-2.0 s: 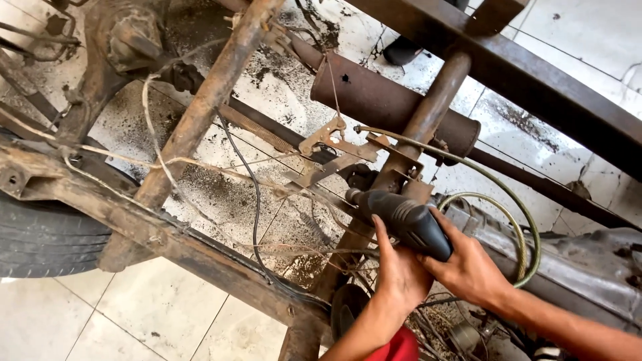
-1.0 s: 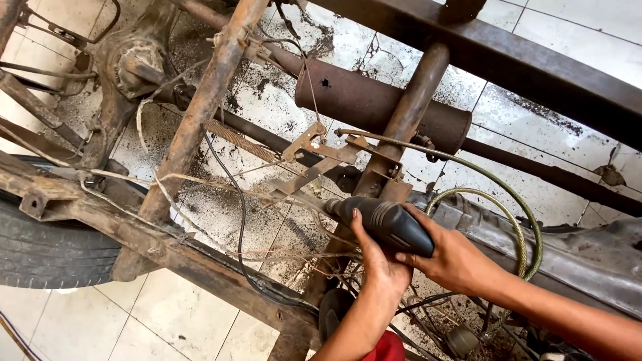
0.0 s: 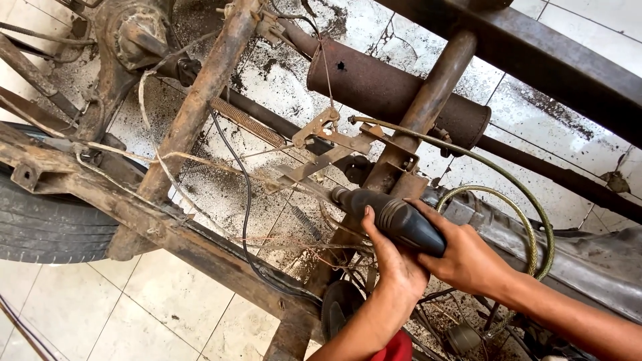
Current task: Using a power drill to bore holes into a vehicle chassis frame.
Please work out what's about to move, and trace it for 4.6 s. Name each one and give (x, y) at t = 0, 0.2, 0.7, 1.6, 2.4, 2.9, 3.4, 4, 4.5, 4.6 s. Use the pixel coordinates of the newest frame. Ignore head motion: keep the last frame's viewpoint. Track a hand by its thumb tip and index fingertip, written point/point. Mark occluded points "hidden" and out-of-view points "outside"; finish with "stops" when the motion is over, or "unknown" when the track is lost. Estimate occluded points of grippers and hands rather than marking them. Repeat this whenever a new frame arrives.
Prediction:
black Bosch power drill: (394, 218) (389, 216) (374, 208) (372, 200) (385, 207) (376, 199) (365, 187) (355, 183) stops
left hand: (365, 216)/(405, 211) (360, 214)/(402, 207) (347, 206)/(385, 199) (344, 201)/(383, 194) (356, 209)/(403, 200) (346, 199)/(390, 190) (339, 186)/(376, 180) (331, 184)/(366, 180) stops
right hand: (418, 256)/(411, 194) (416, 253)/(404, 190) (406, 244)/(388, 185) (399, 239)/(385, 177) (416, 247)/(402, 187) (410, 233)/(386, 174) (398, 221)/(376, 164) (387, 220)/(368, 164) stops

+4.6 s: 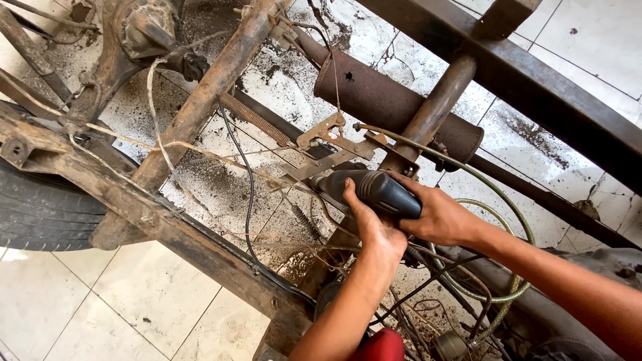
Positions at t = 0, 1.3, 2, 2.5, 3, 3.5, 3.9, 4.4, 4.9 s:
black Bosch power drill: (370, 189) (376, 201) (372, 202) (375, 203) (373, 203) (375, 205) (383, 208) (391, 210) (392, 206)
left hand: (347, 187)/(377, 187) (353, 200)/(391, 195) (341, 198)/(371, 197) (347, 197)/(375, 198) (346, 196)/(373, 196) (348, 200)/(375, 199) (354, 205)/(385, 203) (361, 207)/(398, 202) (363, 202)/(400, 201)
right hand: (402, 226)/(384, 171) (397, 235)/(402, 187) (393, 240)/(394, 196) (394, 239)/(394, 187) (390, 239)/(394, 186) (393, 242)/(398, 193) (400, 247)/(405, 203) (411, 248)/(415, 202) (414, 242)/(413, 192)

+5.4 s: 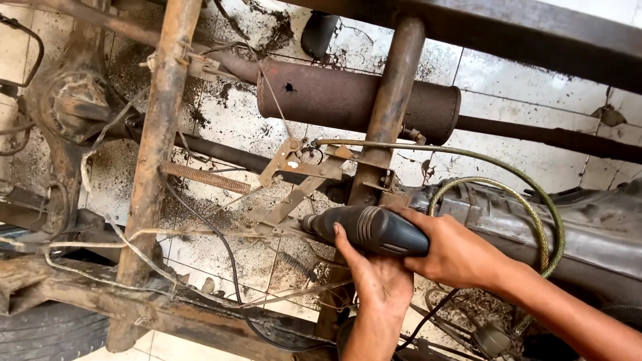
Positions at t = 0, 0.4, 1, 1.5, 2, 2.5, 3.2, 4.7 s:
black Bosch power drill: (368, 228) (378, 231) (372, 243) (334, 259) (332, 257) (329, 256) (321, 260) (327, 255)
left hand: (335, 234)/(378, 219) (342, 235)/(390, 221) (333, 247)/(381, 229) (297, 264)/(342, 238) (294, 260)/(341, 241) (291, 261)/(338, 243) (286, 264)/(330, 245) (293, 258)/(338, 242)
right hand: (404, 264)/(384, 205) (415, 268)/(393, 207) (409, 288)/(390, 218) (365, 304)/(340, 234) (370, 294)/(348, 230) (368, 294)/(346, 229) (358, 297)/(331, 235) (360, 294)/(336, 228)

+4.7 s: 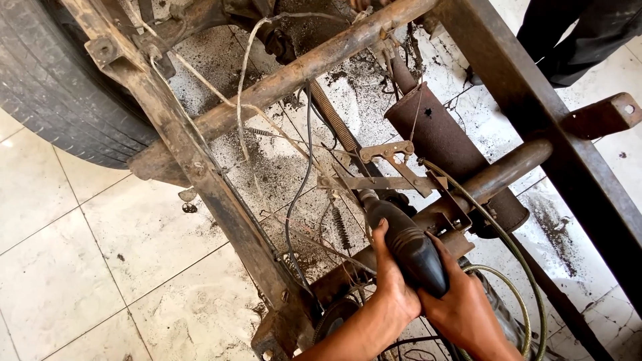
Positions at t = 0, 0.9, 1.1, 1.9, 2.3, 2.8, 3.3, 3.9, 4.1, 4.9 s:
black Bosch power drill: (408, 243) (417, 241) (417, 241) (425, 240) (431, 235) (437, 230) (434, 225) (429, 226) (431, 225) (420, 230)
left hand: (380, 224)/(419, 241) (389, 219)/(429, 238) (389, 220)/(431, 240) (398, 217)/(440, 238) (403, 215)/(445, 233) (412, 212)/(452, 230) (409, 210)/(448, 226) (404, 209)/(443, 224) (407, 208)/(445, 225) (396, 213)/(436, 231)
right hand: (416, 288)/(432, 230) (426, 288)/(445, 237) (427, 290)/(446, 239) (436, 293)/(458, 244) (443, 288)/(468, 238) (444, 282)/(471, 236) (443, 280)/(468, 232) (438, 281)/(464, 227) (439, 278)/(467, 230) (429, 284)/(450, 230)

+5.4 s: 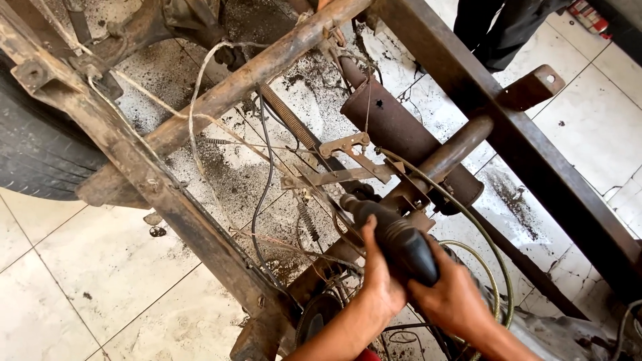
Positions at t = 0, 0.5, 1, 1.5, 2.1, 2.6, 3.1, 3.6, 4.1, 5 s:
black Bosch power drill: (394, 236) (488, 192) (507, 207) (484, 207) (473, 204) (473, 206) (477, 209) (473, 205) (513, 203) (485, 215)
left hand: (362, 222)/(409, 234) (454, 283)/(452, 290) (523, 183)/(525, 164) (515, 194)/(507, 181) (453, 220)/(471, 171) (443, 222)/(472, 188) (442, 214)/(477, 197) (434, 211)/(475, 187) (466, 206)/(516, 186) (444, 224)/(485, 201)
right hand: (412, 285)/(421, 232) (512, 241)/(526, 204) (500, 245)/(517, 208) (483, 240)/(500, 208) (485, 243)/(495, 207) (500, 245)/(502, 209) (499, 251)/(502, 212) (490, 245)/(499, 208) (521, 246)/(532, 210) (504, 259)/(503, 225)

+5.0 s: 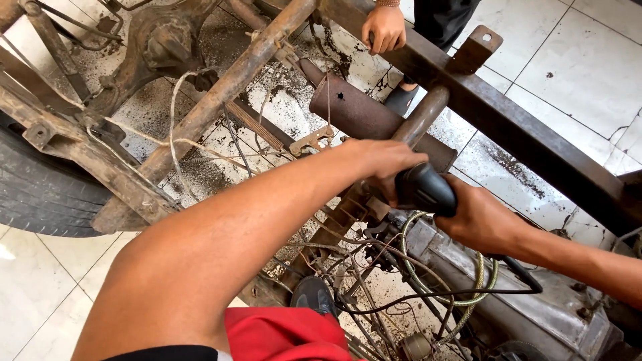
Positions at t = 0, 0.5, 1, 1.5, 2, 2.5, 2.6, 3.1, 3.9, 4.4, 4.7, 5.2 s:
black Bosch power drill: (419, 188) (429, 189) (466, 202) (494, 224) (507, 230) (512, 236) (508, 239) (485, 296) (463, 272) (492, 271) (503, 271) (463, 273)
left hand: (388, 203)/(421, 174) (394, 205)/(426, 172) (427, 222)/(466, 185) (536, 213)/(497, 213) (479, 235)/(495, 260) (483, 254)/(520, 277) (476, 254)/(510, 281) (465, 299)/(462, 298) (427, 295)/(432, 311) unknown
right hand: (436, 223)/(437, 192) (446, 227)/(444, 193) (481, 244)/(482, 202) (498, 266)/(502, 234) (526, 264)/(520, 264) (533, 268)/(523, 270) (527, 269)/(518, 272) (481, 321)/(473, 322) (482, 304)/(481, 307) (483, 304)/(483, 306) (489, 304)/(492, 307) (488, 306)/(491, 308)

